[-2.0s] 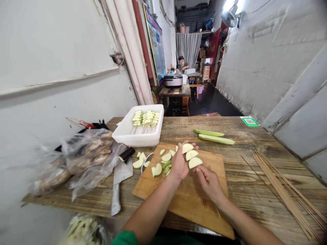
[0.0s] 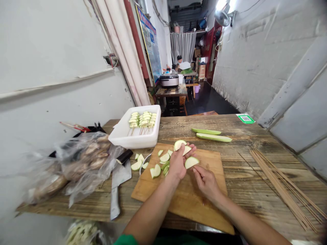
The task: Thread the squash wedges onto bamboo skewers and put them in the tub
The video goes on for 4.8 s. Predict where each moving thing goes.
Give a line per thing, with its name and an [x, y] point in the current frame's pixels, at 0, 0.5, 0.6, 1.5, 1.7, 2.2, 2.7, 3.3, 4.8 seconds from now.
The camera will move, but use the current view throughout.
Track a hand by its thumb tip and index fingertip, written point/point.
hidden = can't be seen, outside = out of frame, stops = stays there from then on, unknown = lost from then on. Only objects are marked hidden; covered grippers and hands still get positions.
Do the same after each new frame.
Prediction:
bamboo skewer with squash wedges: [192, 163] [193, 162] [194, 161] [196, 159] [197, 158] [202, 154] [203, 153] [191, 163] [205, 152]
pale green squash wedge: [186, 150] [190, 153] [191, 152] [193, 150] [193, 150] [165, 141] [116, 170] stops
left hand: [183, 144]/[188, 144] [187, 146]/[195, 147] [188, 146]/[198, 148] [191, 150]/[190, 157] [190, 151]/[189, 157] [161, 142]/[163, 147] [184, 147]/[185, 142] [170, 135]/[183, 141] [184, 147]/[182, 144]
right hand: [194, 170]/[191, 174] [196, 169]/[192, 173] [196, 168]/[193, 173] [199, 168]/[194, 166] [200, 168]/[195, 164] [203, 162]/[200, 160] [204, 161]/[200, 161] [195, 171]/[191, 174] [206, 159]/[201, 160]

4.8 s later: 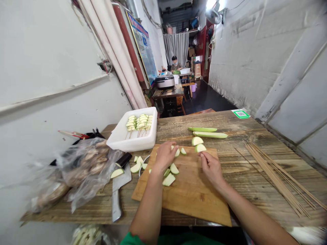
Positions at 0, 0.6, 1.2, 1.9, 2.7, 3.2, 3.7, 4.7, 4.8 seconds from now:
bamboo skewer with squash wedges: [201, 149] [198, 151] [189, 159] [187, 163] stops
left hand: [180, 146]/[179, 143] [177, 153]/[176, 150] [170, 139]/[170, 138] [167, 138]/[168, 139] [167, 137]/[168, 138] [167, 138]/[168, 140] [166, 137]/[167, 140] [170, 139]/[172, 141] [170, 139]/[172, 141]
right hand: [202, 156]/[198, 157] [200, 158]/[196, 159] [194, 167]/[190, 167] [192, 171]/[188, 170] stops

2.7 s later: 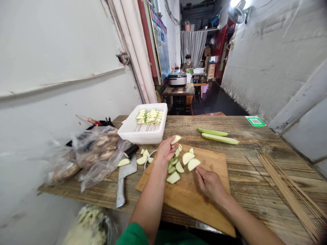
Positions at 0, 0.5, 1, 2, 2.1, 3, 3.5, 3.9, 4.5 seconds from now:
pale green squash wedge: [176, 140] [176, 139] [176, 140] [178, 141] [179, 141] [180, 141] [182, 140] stops
left hand: [176, 135]/[178, 137] [177, 136]/[177, 138] [176, 135]/[176, 138] [180, 137]/[181, 140] [180, 137]/[181, 140] [180, 136]/[182, 138] [182, 138]/[183, 139] stops

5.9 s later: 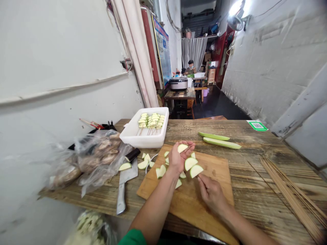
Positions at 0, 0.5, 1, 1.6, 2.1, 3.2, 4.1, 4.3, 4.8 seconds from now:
pale green squash wedge: [182, 148] [183, 146] [185, 146] [183, 146] [185, 146] [185, 146] [192, 150] stops
left hand: [180, 142]/[185, 144] [179, 139]/[187, 142] [183, 142]/[186, 144] [180, 141]/[183, 144] [183, 142]/[185, 144] [180, 141]/[188, 142] [186, 143]/[192, 145] [187, 144]/[195, 145] [186, 143]/[193, 142]
right hand: [200, 181]/[194, 176] [201, 180]/[195, 175] [200, 180]/[194, 178] [198, 180]/[195, 184] [199, 180]/[196, 184] [200, 179]/[196, 181] [202, 178]/[197, 179] [203, 177]/[198, 176] [203, 176]/[197, 174]

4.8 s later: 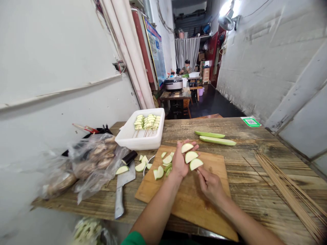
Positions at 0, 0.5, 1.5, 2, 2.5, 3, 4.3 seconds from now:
bamboo skewer with squash wedges: [196, 164] [196, 166] [206, 158] [205, 158] [195, 166] stops
pale green squash wedge: [187, 147] [188, 150] [200, 142] [199, 143] [185, 151] stops
pale green squash wedge: hidden hidden [175, 158] [180, 157] [177, 142] [177, 142] [181, 144]
left hand: [182, 142]/[189, 141] [186, 145]/[190, 147] [173, 161]/[182, 154] [179, 159]/[182, 154] [175, 143]/[175, 140] [174, 142]/[174, 141] [178, 144]/[179, 142]
right hand: [200, 174]/[194, 172] [199, 175]/[195, 176] [208, 167]/[204, 165] [207, 168]/[203, 169] [199, 175]/[195, 173] [198, 176]/[194, 174] [198, 176]/[194, 177]

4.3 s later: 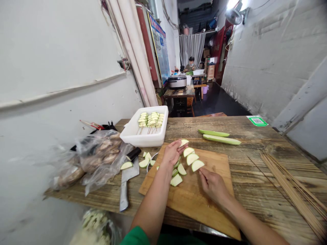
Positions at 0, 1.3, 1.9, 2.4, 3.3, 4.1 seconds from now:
bamboo skewer with squash wedges: [197, 165] [195, 166] [196, 166] [197, 165] [201, 161] [203, 160]
pale green squash wedge: [188, 152] [185, 151] [187, 152] [187, 151] [193, 147] [196, 145]
pale green squash wedge: [184, 142] [181, 145] [183, 145] [184, 145] hidden [151, 151]
left hand: [182, 142]/[182, 140] [174, 137]/[185, 139] [174, 139]/[187, 142] [177, 138]/[188, 139] [152, 145]/[152, 149] [193, 173]/[188, 176]
right hand: [201, 174]/[197, 175] [200, 175]/[195, 174] [200, 175]/[195, 174] [201, 174]/[196, 171] [204, 171]/[201, 171] [207, 169]/[202, 168]

